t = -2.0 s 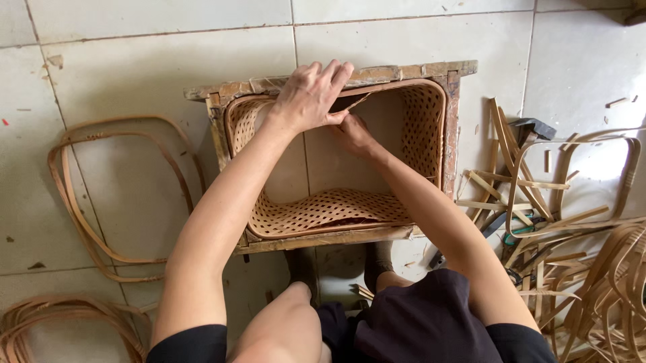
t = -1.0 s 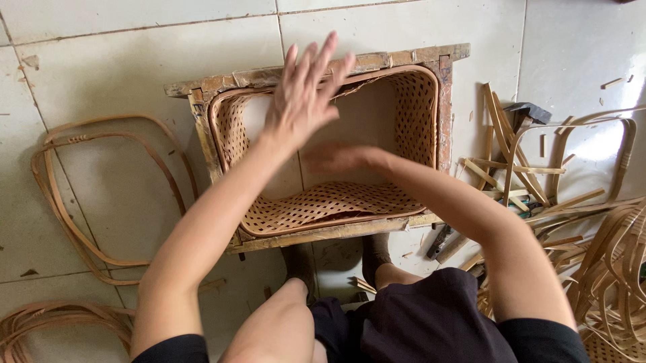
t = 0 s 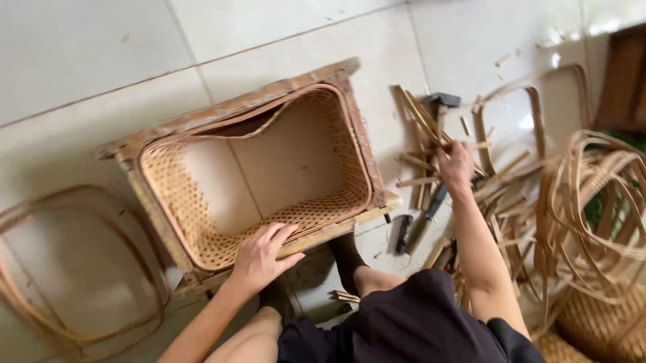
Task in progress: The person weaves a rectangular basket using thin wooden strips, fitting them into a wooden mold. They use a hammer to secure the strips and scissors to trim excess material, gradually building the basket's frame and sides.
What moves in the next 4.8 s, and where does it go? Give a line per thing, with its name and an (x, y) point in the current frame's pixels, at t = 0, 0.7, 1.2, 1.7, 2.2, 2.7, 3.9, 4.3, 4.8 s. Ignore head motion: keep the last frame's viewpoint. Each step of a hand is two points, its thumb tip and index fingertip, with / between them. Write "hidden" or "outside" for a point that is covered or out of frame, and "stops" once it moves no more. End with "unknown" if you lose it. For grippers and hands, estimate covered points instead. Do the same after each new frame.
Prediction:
rectangular bamboo hoop: (511, 143) (346, 118) (288, 175) (282, 175) (277, 176) (266, 175) (263, 180) stops
left hand: (300, 255)/(293, 226) (308, 198)/(328, 194) (313, 227)/(308, 227) (311, 227)/(314, 222) (302, 228)/(301, 223) (294, 216)/(293, 212) (232, 149)/(236, 142) (238, 150)/(238, 160) (228, 138)/(232, 137)
right hand: (439, 149)/(446, 147) (480, 135)/(452, 152) (285, 127)/(287, 123) (280, 122)/(291, 115) (298, 104)/(309, 97) (317, 111)/(325, 113) (343, 146)/(327, 125) (338, 165)/(323, 137) (289, 198)/(291, 199)

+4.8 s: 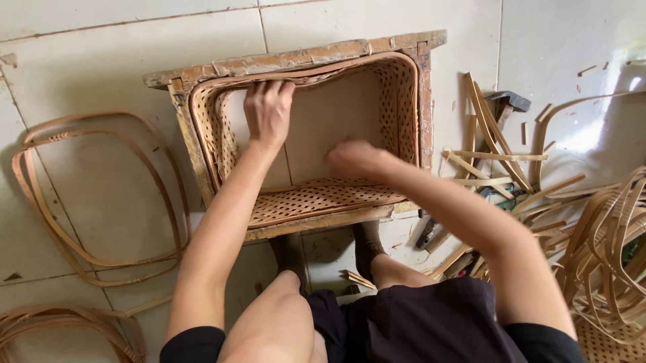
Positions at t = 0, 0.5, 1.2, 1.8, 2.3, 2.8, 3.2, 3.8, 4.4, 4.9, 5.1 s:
left hand: (288, 85)/(293, 85) (269, 178)/(258, 178) (290, 191)/(311, 185) (299, 78)/(301, 72) (301, 70)/(295, 69) (299, 80)/(299, 73) (315, 165)/(313, 159) (319, 219)/(319, 209) (317, 218)/(313, 211) (317, 218)/(314, 212) (315, 218)/(319, 211)
right hand: (334, 163)/(334, 165) (327, 170)/(317, 168) (341, 178)/(330, 183) (334, 74)/(327, 67) (317, 107)/(319, 104) (309, 104)/(306, 104) (335, 180)/(328, 175) (339, 219)/(330, 209) (328, 215)/(324, 205) (342, 207)/(336, 197) (469, 152)/(461, 144)

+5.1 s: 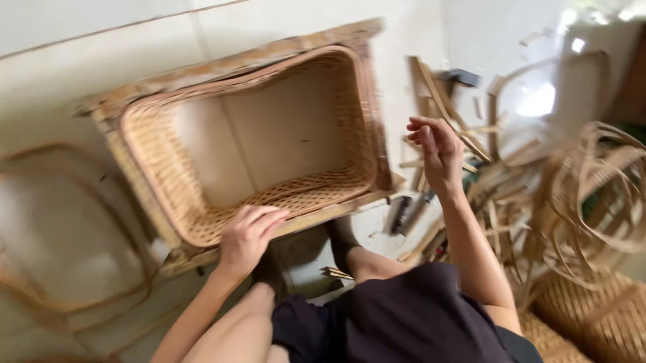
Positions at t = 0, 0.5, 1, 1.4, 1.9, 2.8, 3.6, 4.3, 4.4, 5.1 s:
knife with wooden handle: (419, 212) (447, 185) (451, 215) (396, 229) (378, 227) (314, 239) (288, 235) (300, 238) (301, 241) (409, 202)
left hand: (281, 222)/(283, 214) (283, 221)/(287, 208) (289, 213)/(286, 207) (289, 215)/(286, 209) (289, 215)/(287, 208) (227, 257)/(212, 232) (222, 253)/(217, 230) (221, 252)/(218, 231) (219, 252)/(218, 231) (374, 172)/(362, 129)
right hand: (420, 131)/(412, 124) (435, 185)/(450, 177) (444, 195)/(447, 189) (328, 217)/(316, 192) (328, 220)/(316, 193) (270, 243)/(250, 217) (253, 240)/(236, 226) (259, 244)/(243, 223) (257, 248)/(238, 223) (382, 145)/(391, 118)

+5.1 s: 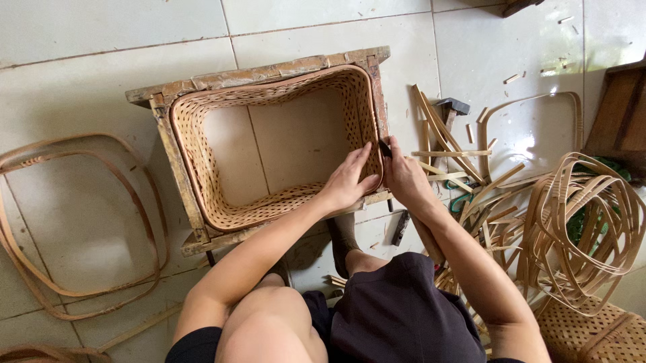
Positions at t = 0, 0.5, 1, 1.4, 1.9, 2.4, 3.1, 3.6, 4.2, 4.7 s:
knife with wooden handle: (412, 202) (419, 195) (420, 203) (404, 236) (387, 228) stops
thin bamboo rim hoop: hidden hidden hidden hidden (595, 223) (573, 164) (314, 140) (293, 129) (296, 137) (289, 134)
left hand: (377, 180)/(369, 142) (379, 180)/(371, 139) (362, 187)/(361, 144) (310, 227)/(314, 202) (302, 228)/(305, 205) (332, 205)/(333, 181) (238, 229)/(235, 217) (246, 240)/(227, 222) (238, 232)/(229, 223) (250, 239)/(231, 227)
right hand: (386, 156)/(394, 134) (388, 161)/(389, 134) (400, 168)/(406, 142) (395, 209)/(398, 209) (544, 224)/(548, 220) (477, 191)/(484, 189) (292, 221)/(256, 210) (268, 228)/(246, 219) (270, 224)/(256, 221) (368, 87)/(383, 70)

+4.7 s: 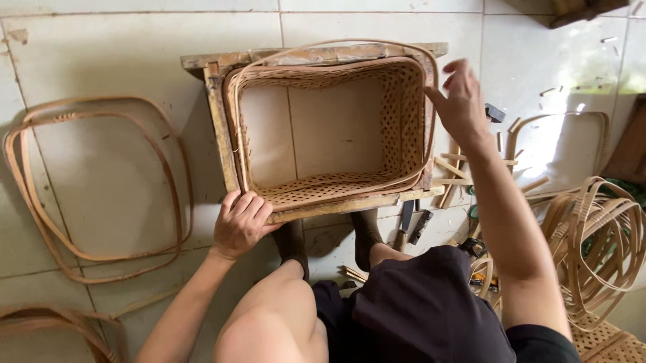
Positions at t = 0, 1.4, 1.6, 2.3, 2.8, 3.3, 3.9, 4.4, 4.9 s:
thin bamboo rim hoop: (335, 121) (321, 120) (324, 119) (326, 119) (324, 118) (320, 119) (308, 121) (316, 117) (306, 116)
left hand: (283, 222)/(266, 208) (284, 218)/(262, 206) (284, 219)/(263, 205) (285, 221)/(262, 204) (284, 220)/(264, 206) (283, 220)/(260, 207) (273, 205)/(248, 202) (277, 203)/(256, 191) (281, 201)/(258, 190)
right hand: (425, 84)/(444, 69) (411, 201)/(403, 163) (376, 200)/(374, 179) (331, 201)/(329, 196) (391, 211)/(376, 156) (405, 191)/(397, 174) (380, 176)/(382, 166) (381, 167)/(386, 163) (360, 180)/(366, 169)

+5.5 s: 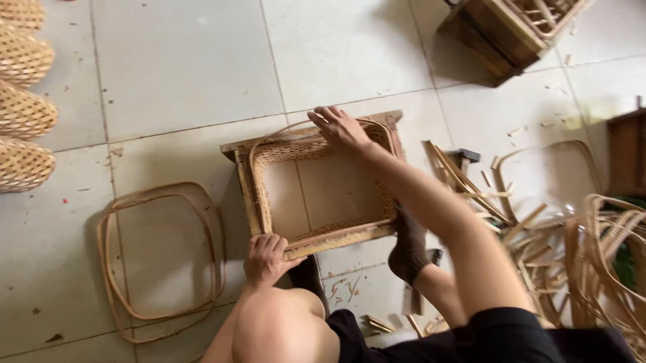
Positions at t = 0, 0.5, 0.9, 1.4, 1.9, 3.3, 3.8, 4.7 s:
left hand: (305, 258)/(283, 246) (273, 207)/(263, 206) (250, 172)/(238, 170) (251, 169)/(237, 168) (252, 178)/(234, 174) (320, 146)/(318, 149) (322, 155)/(318, 155) (317, 150)/(315, 150)
right hand: (323, 129)/(309, 116) (308, 129)/(304, 125) (307, 141)/(309, 137) (307, 150)/(311, 147) (308, 153)/(311, 151) (394, 159)/(402, 152) (403, 149)/(404, 149) (415, 210)/(389, 194)

